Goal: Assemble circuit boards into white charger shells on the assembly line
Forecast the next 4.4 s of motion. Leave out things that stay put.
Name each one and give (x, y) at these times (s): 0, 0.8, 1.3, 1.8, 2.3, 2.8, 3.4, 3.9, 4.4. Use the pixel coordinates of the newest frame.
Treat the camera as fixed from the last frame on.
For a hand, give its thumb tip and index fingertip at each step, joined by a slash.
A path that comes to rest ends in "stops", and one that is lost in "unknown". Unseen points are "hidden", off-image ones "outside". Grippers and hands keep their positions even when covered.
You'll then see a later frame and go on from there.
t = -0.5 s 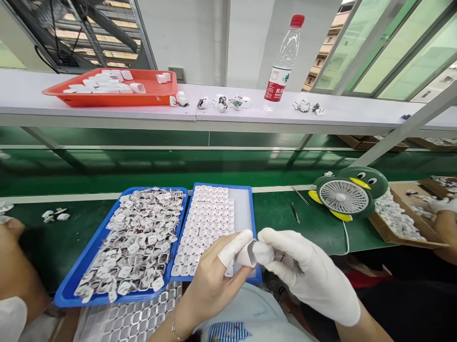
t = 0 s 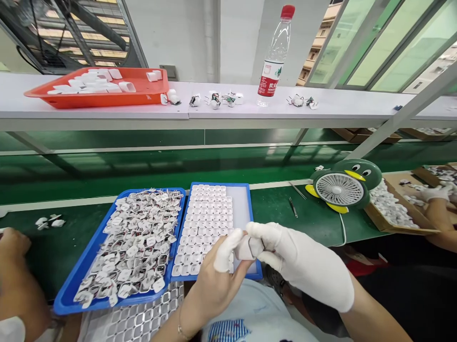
white charger shell: (245, 248) (246, 254) (232, 234) (230, 243) (237, 234) (235, 202) (235, 203) (245, 202) (239, 205)
circuit board with wired plug cap: (256, 247) (255, 242) (230, 231) (227, 234) (235, 224) (235, 192) (232, 195) (235, 193) (224, 197)
black tweezers: (293, 207) (293, 207) (293, 207) (293, 207) (293, 207) (293, 207) (278, 186) (262, 226) (256, 231)
left hand: (245, 258)/(247, 233) (251, 255)/(251, 246) (231, 220)/(239, 228) (232, 231)/(229, 234) (239, 223)/(237, 226) (230, 196)/(236, 199) (226, 196)/(230, 199) (239, 190)/(240, 197) (235, 195)/(237, 201)
right hand: (257, 253)/(243, 251) (249, 255)/(250, 244) (240, 240)/(236, 218) (233, 249)/(230, 230) (244, 244)/(249, 215) unknown

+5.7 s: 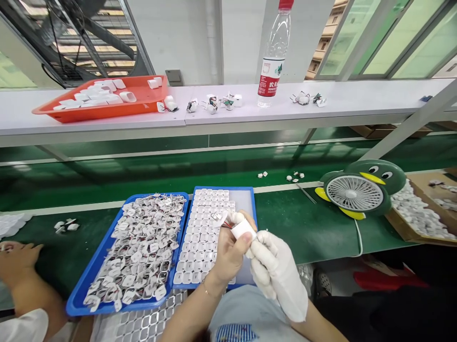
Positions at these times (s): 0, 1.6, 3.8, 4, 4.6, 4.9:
black tweezers: (256, 241) hidden (273, 215) stops
white charger shell: hidden hidden hidden (230, 203) (240, 200) (245, 221)
circuit board with wired plug cap: hidden hidden hidden (274, 203) (274, 213) (275, 226)
left hand: (249, 231)/(253, 231) (90, 246)/(86, 246) (228, 221)/(229, 221) (236, 205)/(233, 200) (245, 206)/(241, 196) (246, 230)/(238, 207)

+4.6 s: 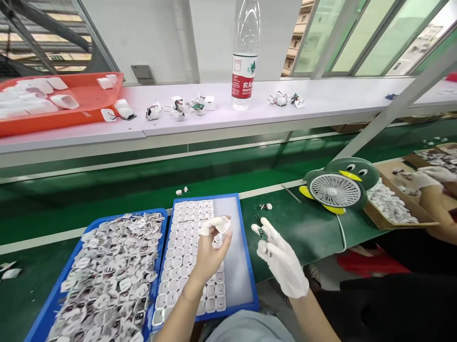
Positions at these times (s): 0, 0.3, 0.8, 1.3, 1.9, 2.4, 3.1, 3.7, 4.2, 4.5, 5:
white charger shell: (223, 225) (228, 259) (234, 295) (234, 302) (236, 301) (242, 305) (240, 281) (243, 298) (240, 301) (239, 308) (244, 325)
circuit board with wired plug cap: (262, 235) (264, 256) (284, 277) (263, 306) (250, 313) (255, 310) (285, 283) (265, 311) (256, 310) (256, 325) outside
left hand: (229, 231)/(223, 220) (230, 268)/(218, 244) (244, 306)/(234, 274) (241, 314)/(234, 281) (236, 306)/(238, 285) (241, 307)/(247, 287) (240, 289)/(237, 267) (248, 304)/(243, 281) (242, 304)/(241, 282) (242, 310)/(242, 290) (251, 339)/(256, 316)
right hand: (267, 238)/(265, 221) (266, 261)/(264, 239) (289, 284)/(286, 255) (263, 314)/(257, 299) (268, 311)/(253, 289) (259, 310)/(241, 280) (279, 292)/(277, 266) (263, 317)/(276, 273) (256, 313)/(261, 280) (259, 314)/(256, 298) outside/(245, 308)

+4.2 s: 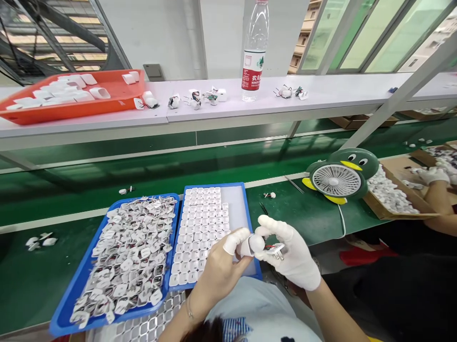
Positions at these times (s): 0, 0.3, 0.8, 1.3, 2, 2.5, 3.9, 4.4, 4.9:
white charger shell: (246, 247) (245, 249) (249, 257) (247, 257) (246, 259) (246, 260) (203, 232) (187, 252) (210, 262)
circuit board with wired plug cap: (258, 244) (258, 246) (264, 259) (248, 247) (249, 257) (250, 265) (203, 228) (187, 246) (208, 256)
left hand: (247, 251)/(246, 232) (247, 253)/(247, 234) (254, 268)/(259, 249) (256, 259)/(243, 247) unknown
right hand: (258, 251)/(263, 220) (261, 247)/(259, 222) (259, 263)/(251, 225) (253, 258)/(249, 240) (260, 257)/(267, 237) (266, 253)/(247, 242) (273, 232)/(266, 219) (219, 267)/(209, 249) (211, 261)/(206, 238)

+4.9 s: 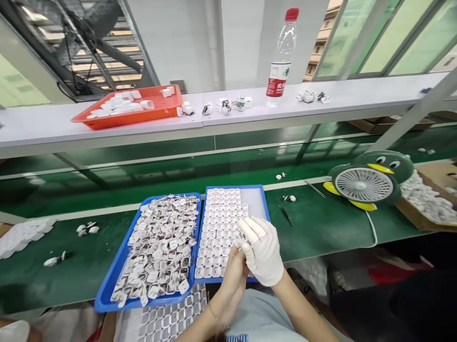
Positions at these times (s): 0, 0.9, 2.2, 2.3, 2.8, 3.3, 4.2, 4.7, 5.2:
black tweezers: (286, 216) (283, 208) (295, 219) (297, 218) (295, 219) (304, 205) hidden hidden hidden
white charger shell: (243, 245) (244, 213) (259, 211) (259, 211) (259, 211) (256, 212) (161, 325) (93, 280) (125, 265)
circuit board with wired plug cap: (241, 239) (240, 206) (243, 206) (243, 206) (243, 207) (242, 207) (149, 340) (96, 279) (127, 263)
left hand: (254, 241)/(250, 249) (230, 204)/(244, 205) (258, 203)/(259, 205) (259, 203)/(259, 206) (260, 203)/(257, 206) (250, 201)/(258, 209) (160, 315)/(156, 330) (109, 266)/(103, 272) (126, 258)/(123, 258)
right hand: (244, 244)/(240, 222) (276, 203)/(275, 203) (297, 222)/(281, 211) (300, 221)/(280, 211) (299, 221)/(278, 211) (293, 202)/(286, 191) (249, 201)/(245, 196) unknown

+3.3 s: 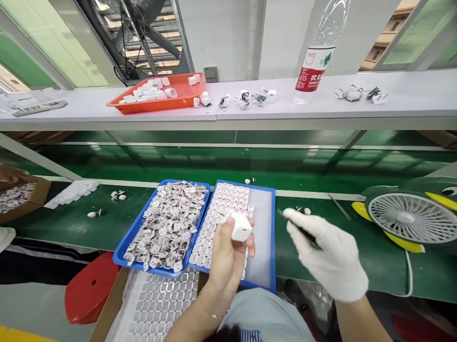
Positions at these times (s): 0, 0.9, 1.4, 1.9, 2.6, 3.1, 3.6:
white charger shell: (241, 227) (149, 294) (112, 238) (139, 231) hidden hidden hidden
circuit board with wired plug cap: (227, 219) (137, 303) (114, 238) (140, 231) hidden hidden hidden
circuit board with wired plug cap: (249, 181) (249, 181) hidden hidden (286, 238) (293, 253) (292, 247)
left hand: (235, 215)/(246, 223) (149, 285)/(145, 296) (124, 230)/(120, 234) (140, 226)/(138, 225) (227, 240)/(229, 232) (258, 205)/(255, 198) (282, 223)/(276, 209)
right hand: (292, 223)/(286, 209) (254, 203)/(253, 196) unknown

